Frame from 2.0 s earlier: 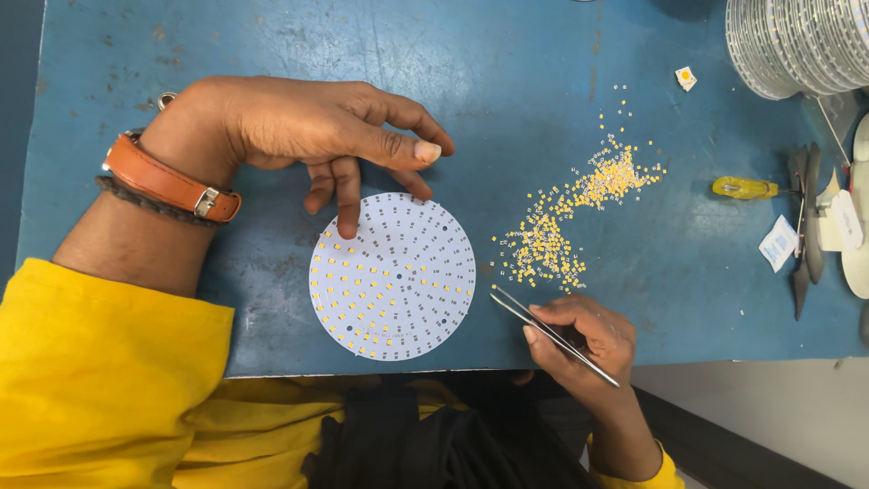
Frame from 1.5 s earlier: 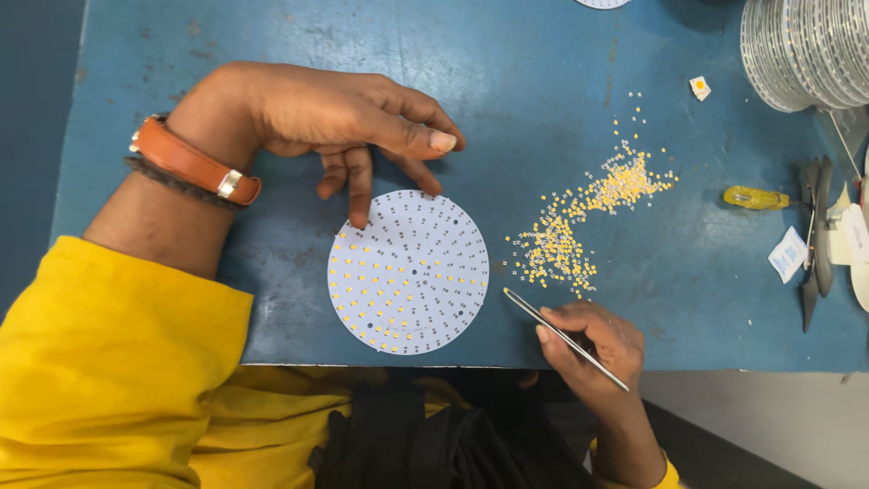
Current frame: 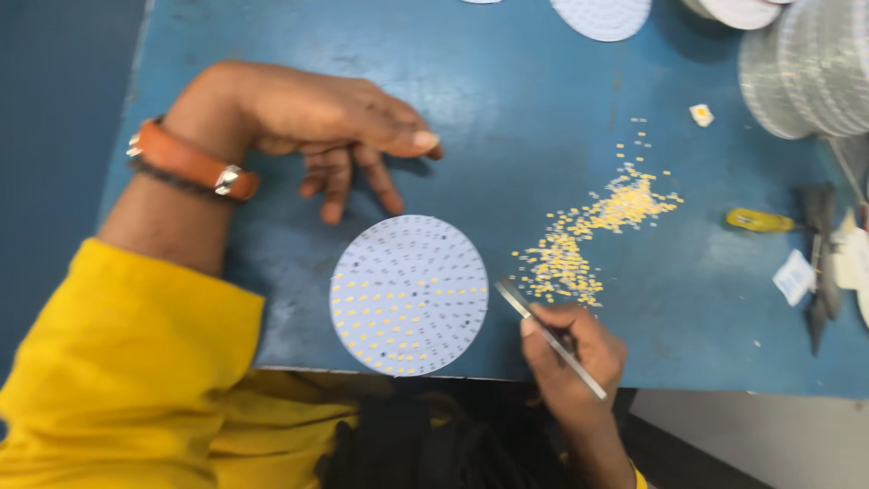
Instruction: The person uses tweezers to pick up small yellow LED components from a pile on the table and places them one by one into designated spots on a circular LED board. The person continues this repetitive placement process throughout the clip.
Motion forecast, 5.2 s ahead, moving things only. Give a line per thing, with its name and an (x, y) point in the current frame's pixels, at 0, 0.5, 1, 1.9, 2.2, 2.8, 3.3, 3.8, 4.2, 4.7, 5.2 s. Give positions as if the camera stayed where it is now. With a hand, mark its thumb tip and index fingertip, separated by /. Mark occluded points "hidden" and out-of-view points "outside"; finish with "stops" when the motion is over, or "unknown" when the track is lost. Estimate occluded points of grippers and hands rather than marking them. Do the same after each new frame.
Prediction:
metal tweezers: (551, 340) (573, 337) (563, 337) (490, 377) (473, 376) (552, 304) (534, 327) (508, 332) (638, 408) (653, 380) (670, 350)
left hand: (425, 143)/(427, 150) (433, 148)/(431, 154) (434, 159)/(417, 164) (440, 152)/(432, 155) (438, 155)/(430, 150) (443, 150)/(428, 151) (444, 149)/(428, 153) (444, 149)/(429, 148) (644, 244)/(630, 252) (789, 319)/(755, 327) (531, 184)/(512, 181)
right hand: (527, 321)/(537, 310) (548, 316)/(561, 306) (564, 325)/(555, 337) (466, 359)/(478, 348) (450, 355)/(465, 349) (530, 286)/(543, 277) (509, 306)/(515, 299) (483, 333)/(485, 314) (602, 389)/(610, 375) (653, 396)/(661, 387) (638, 325)/(642, 313)

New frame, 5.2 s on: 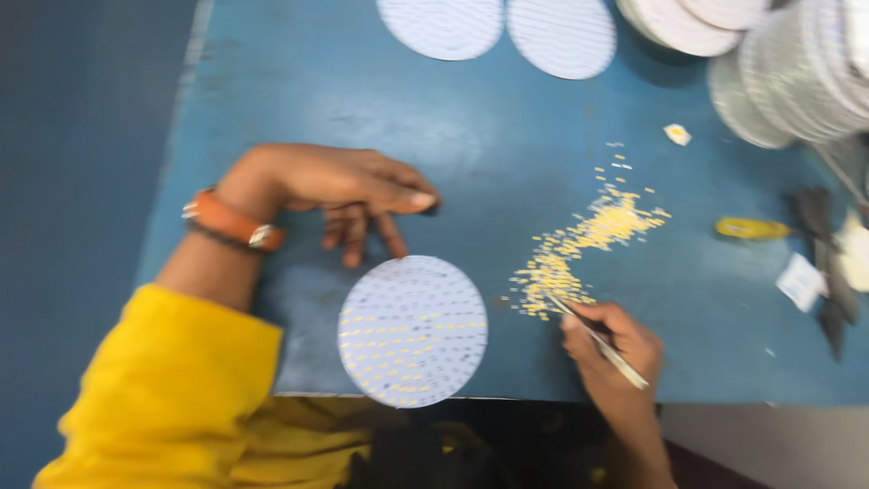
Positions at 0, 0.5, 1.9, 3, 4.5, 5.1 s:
metal tweezers: (599, 341) (550, 328) (483, 348) (527, 308) (499, 338) (513, 339)
left hand: (423, 202)/(426, 197) (388, 198)/(394, 195) (375, 196)/(371, 190) (375, 197)/(381, 190) (380, 195)/(370, 183) (366, 195)/(371, 190)
right hand: (566, 321)/(570, 309) (519, 308)/(529, 293) (458, 357)/(454, 333) (502, 293)/(509, 278) (475, 346)/(473, 329) (489, 340)/(487, 322)

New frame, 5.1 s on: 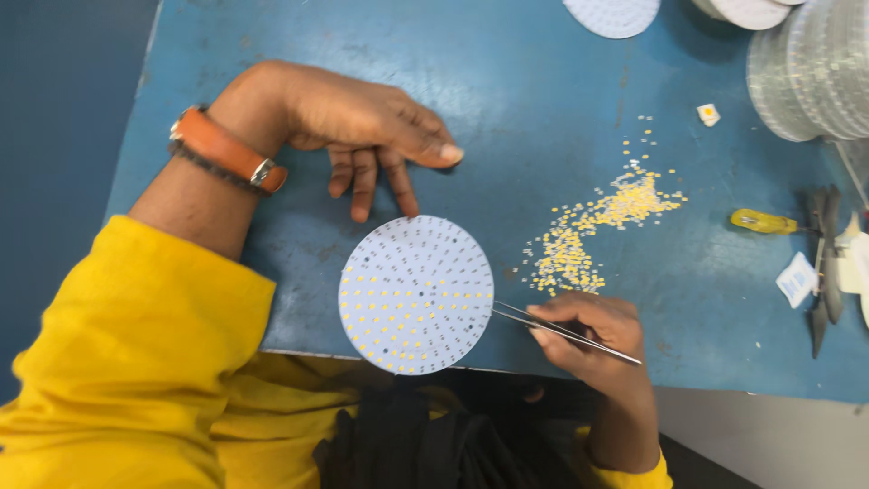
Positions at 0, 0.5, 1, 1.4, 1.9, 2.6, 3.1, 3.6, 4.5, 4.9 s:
metal tweezers: (566, 334) (606, 328) (603, 331) (554, 356) (547, 349) (597, 363) (556, 332) (553, 332) (587, 339) (566, 335)
tiny yellow LED chip: (532, 322) (532, 322) (532, 322) (532, 322) (532, 322) (532, 322) (483, 309) (482, 309) hidden hidden
right hand: (540, 330)/(541, 312) (577, 314)/(584, 302) (572, 313)/(583, 300) (526, 353)/(529, 334) (522, 350)/(524, 330) (569, 356)/(578, 339) (529, 337)/(531, 315) (527, 338)/(526, 314) (559, 335)/(562, 317) (539, 344)/(538, 322)

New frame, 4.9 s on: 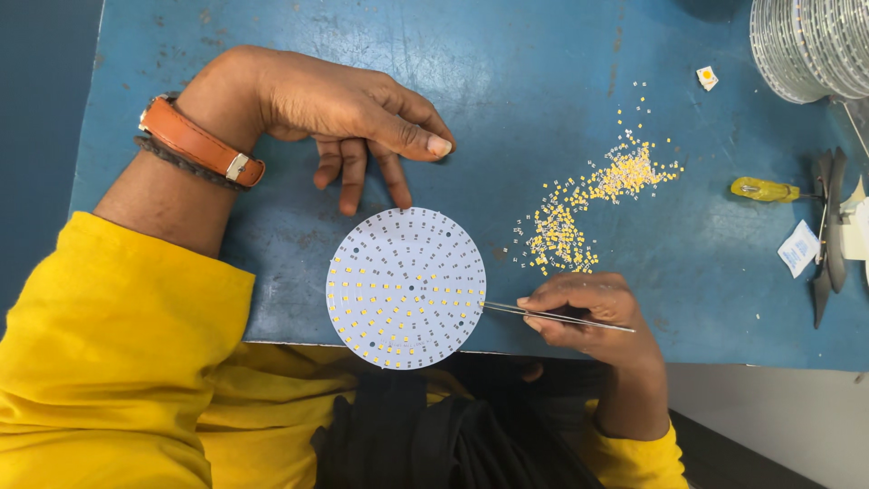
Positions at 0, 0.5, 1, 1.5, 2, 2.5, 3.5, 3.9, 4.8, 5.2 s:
metal tweezers: (559, 318) (581, 313) (599, 300) (550, 339) (611, 322) (604, 320) (549, 292) (550, 309) (457, 336) (568, 301)
right hand: (533, 328)/(531, 305) (553, 311)/(556, 293) (572, 298)/(577, 280) (522, 341)/(519, 319) (580, 308)/(590, 291) (575, 308)/(584, 292) (557, 294)/(547, 302) (538, 296)/(531, 295) (429, 317)/(445, 303) (544, 276)/(553, 267)

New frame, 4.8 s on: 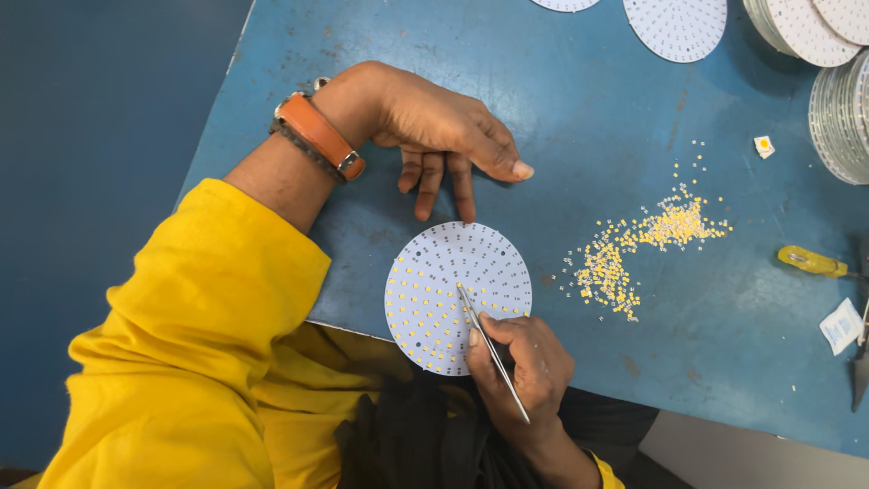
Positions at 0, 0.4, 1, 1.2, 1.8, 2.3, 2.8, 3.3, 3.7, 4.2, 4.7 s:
metal tweezers: (494, 355) (603, 340) (592, 348) (593, 351) (606, 356) (605, 350) (524, 387) (570, 374) (618, 370) (611, 367) (554, 385)
right hand: (470, 332)/(487, 321) (581, 312)/(591, 305) (577, 326)/(590, 315) (572, 329)/(588, 317) (585, 328)/(600, 321) (588, 326)/(601, 318) (499, 366)/(515, 358) (551, 353)/(563, 342) (600, 345)/(612, 339) (594, 343)/(606, 337) (526, 373)/(536, 358)

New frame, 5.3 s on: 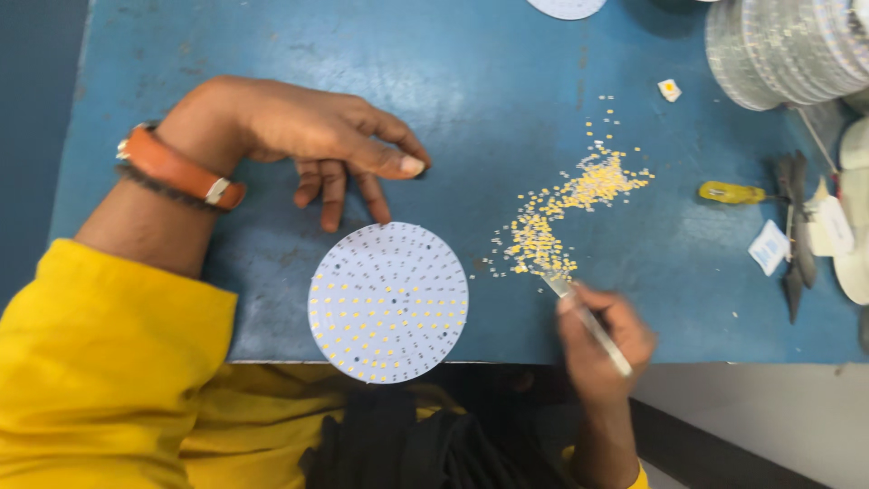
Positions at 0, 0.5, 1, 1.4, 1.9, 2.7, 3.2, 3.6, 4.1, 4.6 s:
metal tweezers: (588, 323) (562, 348) (558, 351) (557, 349) (553, 354) (527, 370) (538, 349) (539, 355) (541, 352) (545, 362)
right hand: (567, 296)/(578, 285) (538, 329)/(548, 317) (532, 337)/(543, 323) (532, 339)/(543, 320) (527, 348)/(535, 324) (498, 365)/(502, 348) (511, 339)/(519, 316) (508, 349)/(516, 328) (512, 346)/(517, 323) (517, 351)/(523, 337)

